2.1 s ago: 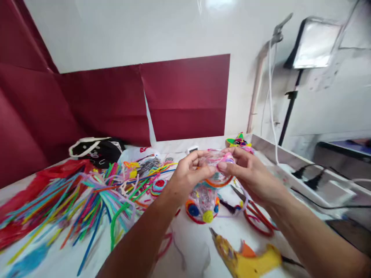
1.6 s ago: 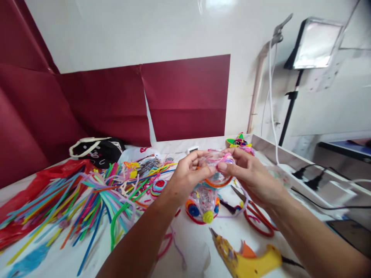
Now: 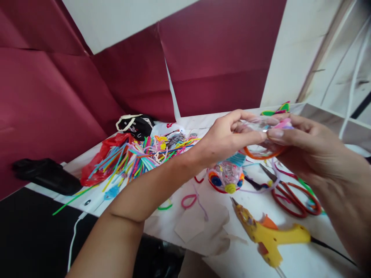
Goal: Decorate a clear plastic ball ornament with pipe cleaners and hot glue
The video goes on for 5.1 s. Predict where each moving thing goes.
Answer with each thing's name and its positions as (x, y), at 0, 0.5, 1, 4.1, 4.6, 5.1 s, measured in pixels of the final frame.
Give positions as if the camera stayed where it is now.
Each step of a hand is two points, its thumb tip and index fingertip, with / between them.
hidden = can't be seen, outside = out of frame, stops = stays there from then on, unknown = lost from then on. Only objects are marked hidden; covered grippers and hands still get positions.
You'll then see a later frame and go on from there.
clear plastic ornament half with orange trim: (264, 137) (279, 131) (284, 129) hidden hidden (272, 130)
left hand: (273, 136)/(263, 124) (291, 127)/(282, 114) (296, 125)/(287, 113) (185, 186)/(186, 191) (185, 186)/(184, 193) (184, 187)/(187, 191)
right hand: (263, 135)/(270, 124) (282, 125)/(288, 115) (289, 122)/(292, 113) unknown

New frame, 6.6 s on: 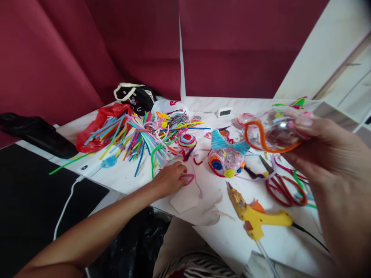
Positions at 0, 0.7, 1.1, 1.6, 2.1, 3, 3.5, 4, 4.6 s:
clear plastic ornament half with orange trim: (277, 131) (275, 131) (264, 135) (256, 142) (254, 145) (254, 146) (251, 147) (244, 145) (246, 145)
pink pipe cleaner loop: (186, 179) (182, 177) (173, 161) (230, 140) (238, 137) (241, 138) (241, 139) (237, 138) (233, 136)
left hand: (187, 180)/(186, 176) (184, 174)/(180, 180) (177, 158)/(179, 165) (233, 135)/(235, 135) (243, 131)/(240, 133) (240, 133)/(242, 136) (240, 135)/(244, 136) (232, 137)/(240, 136) (240, 137)/(239, 128)
right hand: (286, 127)/(294, 118) (288, 126)/(301, 123) (276, 127)/(285, 124) (261, 137)/(262, 129) (261, 140)/(257, 132) (260, 142)/(256, 131) (260, 142)/(252, 132) (255, 147)/(250, 131) (252, 149)/(254, 127)

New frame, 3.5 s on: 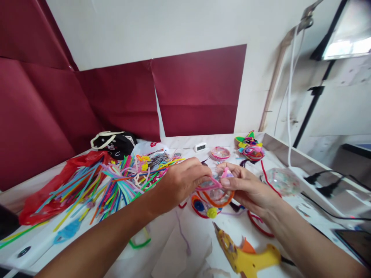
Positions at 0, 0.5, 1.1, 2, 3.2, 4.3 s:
clear plastic ornament half with orange trim: (219, 188) (214, 187) (214, 186) (219, 179) (218, 172) (222, 171)
pink pipe cleaner loop: (208, 184) (205, 183) (202, 181) (214, 175) (210, 168) (211, 169)
left hand: (208, 179)/(211, 179) (203, 180)/(208, 179) (209, 180)/(207, 172) (205, 176)/(203, 168) (204, 166)/(203, 160) (206, 164)/(209, 165)
right hand: (222, 184)/(218, 173) (219, 189)/(216, 172) (218, 191)/(218, 169) (229, 178)/(227, 162) (220, 174)/(224, 159) (217, 178)/(223, 156)

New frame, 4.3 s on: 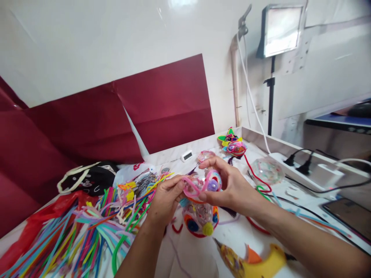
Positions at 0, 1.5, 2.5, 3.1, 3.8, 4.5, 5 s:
clear plastic ornament half with orange trim: (204, 185) (196, 177) (194, 175) (197, 175) (194, 180) stops
pink pipe cleaner loop: (192, 188) (184, 187) (189, 181) (189, 182) (190, 184) (188, 184) (185, 185)
left hand: (187, 182)/(191, 181) (184, 181)/(187, 186) (184, 181)/(186, 181) (184, 180)/(185, 183) (182, 183)/(186, 185) (180, 185)/(180, 179) (180, 183)/(173, 180)
right hand: (199, 197)/(202, 169) (196, 192)/(202, 161) (202, 178)/(203, 182) (200, 179)/(208, 156) (201, 183)/(198, 163) (199, 186)/(198, 164) (197, 190)/(200, 168)

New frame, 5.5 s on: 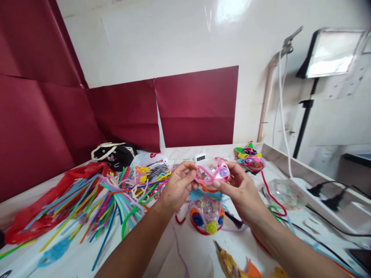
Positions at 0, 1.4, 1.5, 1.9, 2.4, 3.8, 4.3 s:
left hand: (200, 171)/(195, 170) (195, 172)/(199, 167) (195, 171)/(200, 167) (194, 172)/(202, 165) (207, 183)/(202, 165) (208, 180)/(200, 165) (207, 175)/(199, 164)

